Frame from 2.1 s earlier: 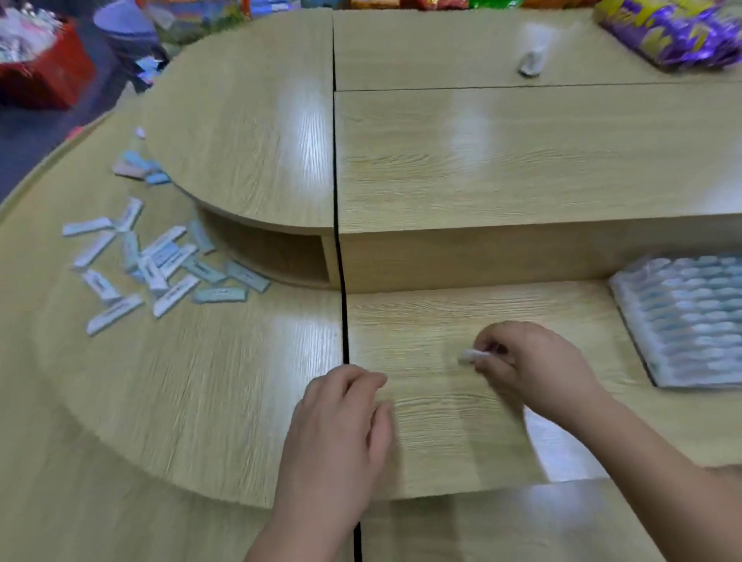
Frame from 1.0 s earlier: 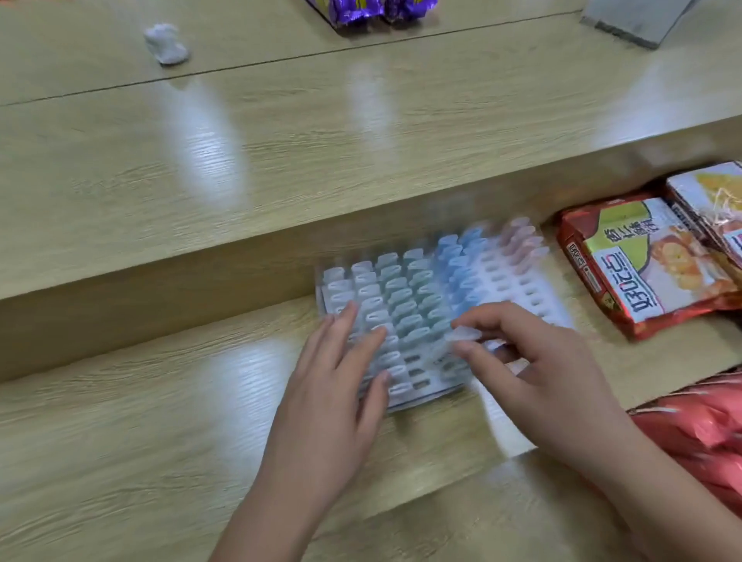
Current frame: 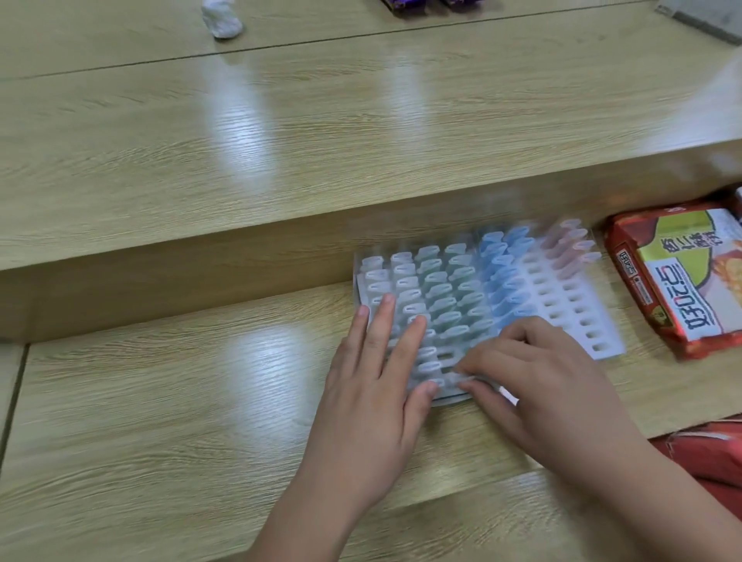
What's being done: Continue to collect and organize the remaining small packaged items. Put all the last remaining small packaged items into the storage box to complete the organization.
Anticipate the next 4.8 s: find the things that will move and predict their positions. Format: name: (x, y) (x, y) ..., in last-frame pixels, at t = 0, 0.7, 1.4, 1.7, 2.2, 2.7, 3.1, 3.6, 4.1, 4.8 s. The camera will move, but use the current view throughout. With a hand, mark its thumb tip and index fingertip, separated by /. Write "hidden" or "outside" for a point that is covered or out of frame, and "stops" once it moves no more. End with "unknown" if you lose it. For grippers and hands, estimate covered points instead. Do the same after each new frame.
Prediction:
left hand: (433, 381)/(421, 314) (149, 467)/(169, 433) unknown
right hand: (466, 381)/(465, 373) (258, 450)/(250, 415) outside outside outside outside outside outside outside outside

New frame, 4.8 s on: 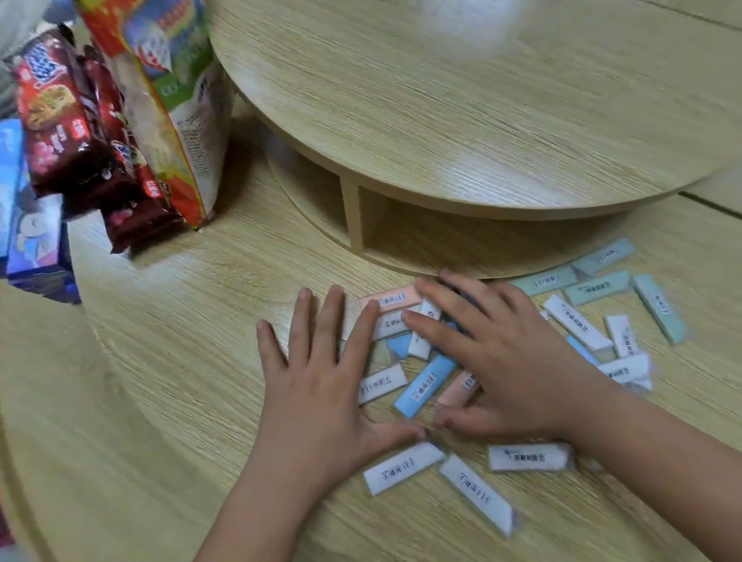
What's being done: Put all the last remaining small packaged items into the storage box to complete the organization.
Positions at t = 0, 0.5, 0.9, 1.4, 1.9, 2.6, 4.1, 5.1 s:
pink wrapped eraser: (391, 299) (411, 290) (418, 296) (425, 295) (426, 287) (429, 316) (499, 305) hidden
pink wrapped eraser: (460, 389) (466, 378) (460, 348) (458, 327) (457, 331) (597, 339) (571, 359) (555, 343)
left hand: (430, 426)/(372, 308) (444, 391)/(402, 288) (433, 372)/(408, 294) (435, 355)/(404, 303) (425, 362)/(404, 316) (431, 393)/(416, 323) (490, 364)/(473, 316) (504, 355)/(477, 312)
right hand: (426, 409)/(410, 311) (442, 401)/(425, 300) (451, 350)/(455, 312) (450, 329)/(453, 294) (454, 328)/(463, 302) (607, 327)/(592, 311) (545, 363)/(544, 304) (548, 338)/(540, 305)

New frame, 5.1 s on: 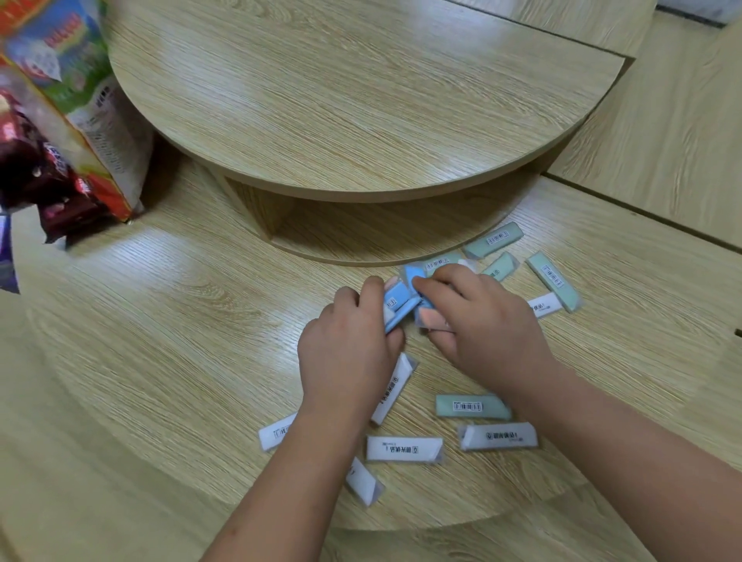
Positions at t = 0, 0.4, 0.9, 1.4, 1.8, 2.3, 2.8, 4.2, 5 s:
pink wrapped eraser: (435, 319) (458, 287) (689, 521) hidden hidden outside outside (647, 50) (694, 47)
blue wrapped eraser: hidden hidden hidden hidden hidden hidden hidden (637, 59) (664, 48)
blue wrapped eraser: hidden hidden hidden hidden hidden hidden hidden (647, 65) (687, 80)
white wrapped eraser: hidden hidden hidden hidden hidden hidden hidden (640, 77) (648, 57)
white wrapped eraser: hidden hidden hidden hidden hidden hidden hidden (633, 4) (644, 22)
left hand: (393, 331)/(372, 293) (393, 318)/(377, 279) (560, 554)/(556, 491) unknown
right hand: (428, 314)/(425, 286) (448, 286)/(446, 281) outside/(685, 532) unknown

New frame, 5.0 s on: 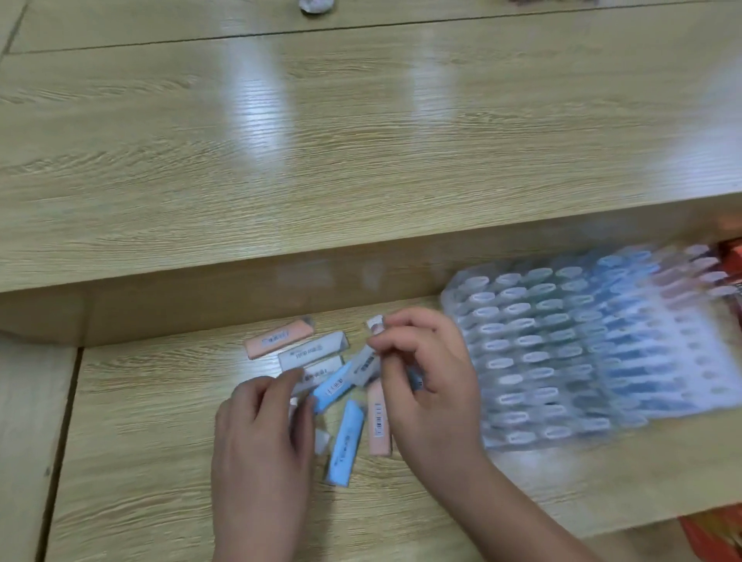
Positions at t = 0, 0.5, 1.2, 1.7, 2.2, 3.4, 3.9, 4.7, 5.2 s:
white wrapped eraser: (366, 365) (619, 368) (615, 383) (586, 401) hidden hidden hidden hidden hidden
white wrapped eraser: (294, 408) (293, 430) (569, 368) (545, 364) (610, 380) (545, 375) hidden hidden hidden
blue wrapped eraser: (336, 385) (336, 385) (336, 385) (336, 385) (336, 385) (336, 385) (351, 376) (472, 365) (723, 296)
blue wrapped eraser: hidden (456, 391) (456, 391) (456, 391) (456, 391) (456, 391) (495, 392) (562, 394) (712, 287)
left hand: (306, 416)/(296, 382) (317, 423)/(304, 407) (532, 346)/(541, 323) (506, 362)/(521, 346) (560, 376)/(567, 360) (443, 432)/(439, 398) (339, 408)/(326, 382) (457, 371)/(460, 332) (706, 300)/(718, 276)
right hand: (388, 349)/(372, 337) (647, 365)/(679, 328) (626, 390)/(633, 368) (605, 397)/(592, 388) (655, 385)/(645, 348) (607, 393)/(568, 368) (410, 407)/(416, 344) (579, 415)/(556, 381) (735, 290)/outside

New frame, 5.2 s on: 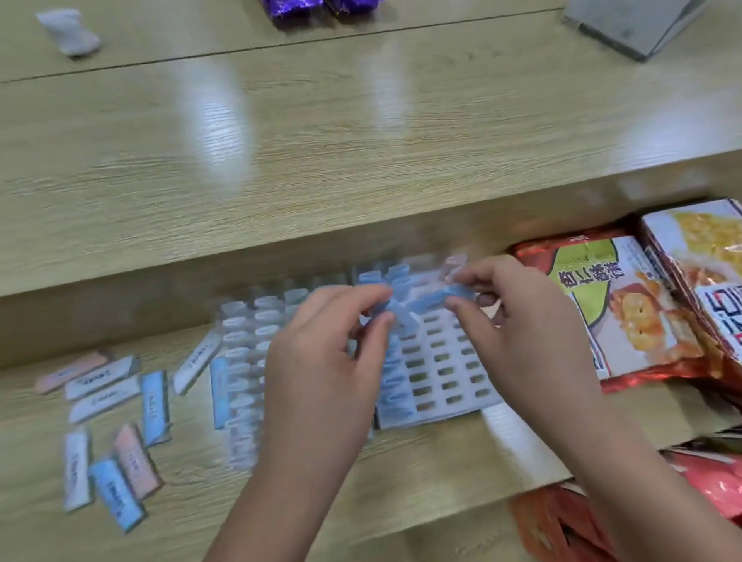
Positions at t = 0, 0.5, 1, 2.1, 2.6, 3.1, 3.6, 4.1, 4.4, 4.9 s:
blue wrapped eraser: (397, 312) (410, 294) (408, 296) hidden hidden hidden hidden hidden hidden hidden
blue wrapped eraser: (438, 298) (417, 288) (403, 286) hidden hidden hidden hidden hidden hidden hidden
blue wrapped eraser: (116, 492) (116, 492) (116, 492) (116, 492) (96, 475) (58, 438) (261, 340) (409, 330) (412, 331) hidden
blue wrapped eraser: (154, 407) (154, 407) (154, 407) (135, 406) (159, 387) (122, 401) (448, 338) (424, 320) (409, 318) hidden
left hand: (387, 317)/(393, 293) (398, 304)/(401, 291) (404, 315)/(410, 310) (71, 432)/(57, 406) (124, 473)/(88, 452) (95, 430)/(57, 429) (281, 344)/(286, 326) (410, 340)/(412, 323) (418, 346)/(420, 330) (320, 351)/(323, 338)
right hand: (447, 301)/(453, 279) (423, 298)/(428, 285) (434, 289)/(413, 281) (113, 418)/(133, 389) (129, 408)/(166, 387) (97, 419)/(118, 411) (463, 345)/(458, 301) (440, 325)/(437, 316) (439, 337)/(420, 317) (375, 340)/(350, 317)

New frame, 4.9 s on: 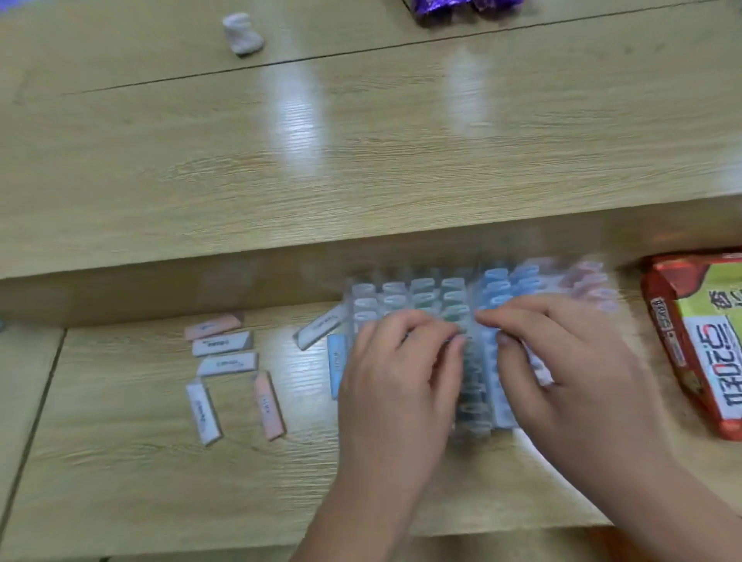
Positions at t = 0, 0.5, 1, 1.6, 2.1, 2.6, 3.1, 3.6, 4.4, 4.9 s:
pink wrapped eraser: (213, 326) (213, 326) (215, 332) (401, 319) (580, 324) (612, 330) (603, 338) (594, 337) stops
pink wrapped eraser: (268, 404) (255, 389) (270, 383) (537, 353) (600, 322) (590, 315) (601, 320) (590, 324) stops
white wrapped eraser: (227, 364) (227, 364) (227, 364) (227, 364) (227, 364) (227, 364) (227, 364) (227, 368) (226, 375) (254, 396)
left hand: (454, 342)/(453, 330) (183, 363)/(184, 340) (203, 337)/(211, 327) (414, 323)/(408, 335) (590, 338)/(589, 327) (615, 337)/(611, 331) (595, 356)/(590, 349) (282, 364)/(283, 345) (200, 363)/(203, 350) (219, 341)/(215, 327)
right hand: (509, 338)/(484, 312) (213, 396)/(240, 359) (243, 377)/(244, 372) (546, 350)/(555, 340) (628, 325)/(630, 315) (636, 326)/(609, 310) (655, 341)/(635, 321) (379, 371)/(363, 360) (224, 383)/(237, 360) (268, 394)/(274, 383)

